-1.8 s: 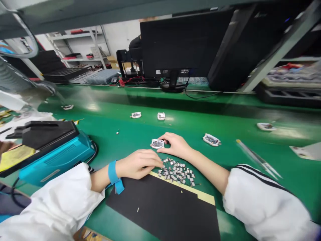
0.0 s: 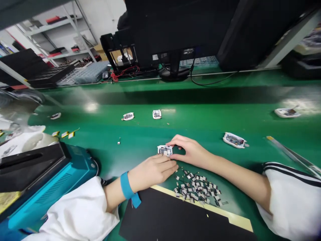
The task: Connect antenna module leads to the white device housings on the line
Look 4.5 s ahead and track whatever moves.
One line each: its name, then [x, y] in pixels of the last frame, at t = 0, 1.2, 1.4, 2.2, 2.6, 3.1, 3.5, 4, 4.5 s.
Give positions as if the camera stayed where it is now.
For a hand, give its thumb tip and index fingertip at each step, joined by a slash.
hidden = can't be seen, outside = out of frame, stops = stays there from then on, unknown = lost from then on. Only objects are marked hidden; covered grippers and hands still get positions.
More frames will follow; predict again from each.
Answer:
white device housing with circuit board: [165, 151] [162, 155] [162, 157] [160, 155] [161, 156] [163, 156] stops
small antenna module with lead: hidden [149, 158] [158, 153] [161, 154] [162, 156] stops
left hand: [171, 172]/[177, 168] [146, 163]/[151, 159] [155, 157]/[158, 154] [157, 160]/[160, 153] [159, 161]/[162, 157] [160, 162]/[164, 158] stops
right hand: [169, 156]/[165, 147] [164, 164]/[156, 143] [165, 164]/[160, 152] [165, 153]/[165, 154] [166, 158]/[166, 156] [164, 163]/[158, 152] stops

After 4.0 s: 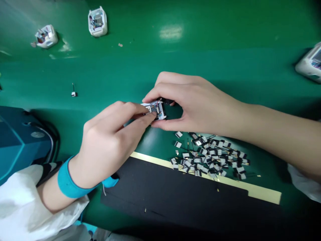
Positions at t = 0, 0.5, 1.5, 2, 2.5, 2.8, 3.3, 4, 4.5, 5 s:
white device housing with circuit board: [154, 110] [154, 111] [155, 111] [155, 112] [151, 113] [148, 115] [148, 116] [144, 139] [151, 125] [153, 128]
left hand: [148, 124]/[155, 120] [148, 123]/[154, 119] [149, 122]/[155, 118] [150, 123]/[155, 118] [150, 124]/[154, 120] [147, 124]/[154, 120] [147, 124]/[149, 122] [129, 141]/[130, 91] [153, 137]/[151, 87] [153, 141]/[147, 88]
right hand: [154, 122]/[146, 106] [154, 124]/[147, 105] [154, 124]/[148, 106] [154, 125]/[149, 105] [190, 100]/[172, 89] [162, 113]/[160, 114] [158, 116]/[158, 127] [176, 101]/[173, 103] [162, 124]/[163, 121] [151, 123]/[157, 119]

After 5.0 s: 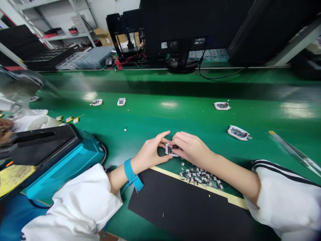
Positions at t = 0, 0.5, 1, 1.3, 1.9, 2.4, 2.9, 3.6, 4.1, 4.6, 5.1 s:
white device housing with circuit board: [172, 150] [170, 149] [170, 146] [170, 147] [169, 146] [169, 147] [168, 147] [168, 148] [165, 141] [152, 124] [141, 109]
white device housing with circuit board: [121, 102] [121, 102] [121, 102] [121, 102] [121, 102] [121, 102] [121, 102] [121, 102] [121, 102] [149, 108] [177, 115]
left hand: [171, 157]/[172, 132] [168, 157]/[170, 134] [170, 155]/[167, 132] [170, 156]/[167, 134] [170, 155]/[166, 134] [170, 155]/[166, 135] [170, 155]/[167, 135] [171, 158]/[167, 136] [162, 143]/[160, 131] unknown
right hand: [171, 147]/[173, 147] [174, 147]/[170, 145] [169, 142]/[169, 143] [168, 141]/[171, 144] [169, 142]/[167, 142] [168, 144]/[169, 145] [172, 145]/[169, 146] [166, 142]/[166, 143] [126, 102]/[116, 109] unknown

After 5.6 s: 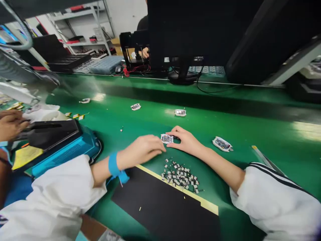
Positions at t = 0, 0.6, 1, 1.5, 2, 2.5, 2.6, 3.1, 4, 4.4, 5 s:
white device housing with circuit board: [167, 139] [168, 144] [170, 152] [161, 154] [161, 155] [160, 152] [160, 151] [160, 150] [158, 149] [162, 150] [168, 148]
small antenna module with lead: hidden [160, 151] [152, 141] [153, 143] [157, 144] [159, 145] [159, 145] [159, 145] [159, 145] hidden hidden
left hand: [160, 145]/[165, 145] [158, 152]/[162, 150] [150, 142]/[154, 141] [152, 145]/[156, 144] [155, 150]/[159, 148] [157, 151]/[160, 149] [157, 151]/[160, 148] [158, 150]/[160, 149] [158, 149]/[160, 150] [158, 149]/[159, 150] [156, 148]/[155, 152]
right hand: [168, 145]/[166, 133] [167, 144]/[171, 141] [166, 153]/[159, 138] [158, 153]/[154, 138] [157, 155]/[156, 143] [157, 154]/[157, 143] [157, 154]/[157, 143] [158, 154]/[157, 143] [160, 150]/[158, 142] [168, 145]/[165, 143] [162, 147]/[163, 147]

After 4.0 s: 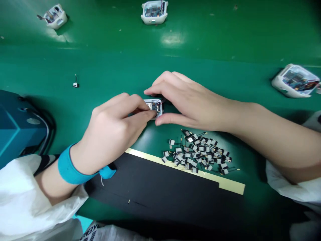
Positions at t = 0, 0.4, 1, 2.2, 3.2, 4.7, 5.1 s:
white device housing with circuit board: [153, 108] [151, 110] [148, 112] [161, 113] [154, 107] [152, 105] [149, 101]
left hand: [152, 118]/[155, 117] [150, 118]/[154, 116] [147, 117]/[147, 121] [140, 129]/[155, 95] [155, 121]/[152, 69] [156, 121]/[145, 69] [154, 115]/[143, 72]
right hand: [155, 120]/[149, 102] [176, 107]/[166, 105] [158, 114]/[162, 114] [180, 99]/[183, 100] [159, 101]/[162, 103] [149, 94]/[151, 97] [160, 105]/[150, 97]

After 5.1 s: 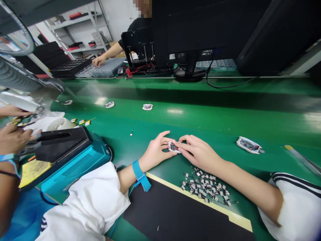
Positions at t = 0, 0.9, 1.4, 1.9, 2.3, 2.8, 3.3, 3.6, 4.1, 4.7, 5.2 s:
white device housing with circuit board: [174, 147] [173, 148] [174, 149] [154, 115] stops
white device housing with circuit board: [147, 106] [147, 106] [141, 108] [180, 132] [178, 145] [176, 147] [171, 151] stops
small antenna module with lead: hidden hidden hidden hidden hidden [181, 166] [172, 150] stops
left hand: [176, 154]/[171, 133] [177, 156]/[172, 135] [177, 155]/[176, 141] [154, 119]/[153, 109] [188, 182]/[192, 181] [178, 166]/[182, 164] [171, 155]/[174, 154] stops
right hand: [179, 149]/[173, 144] [171, 146]/[171, 146] [142, 108]/[143, 105] [179, 139]/[180, 131] [181, 154]/[178, 142] [179, 154]/[176, 142] [172, 157]/[170, 146] [173, 157]/[171, 147] stops

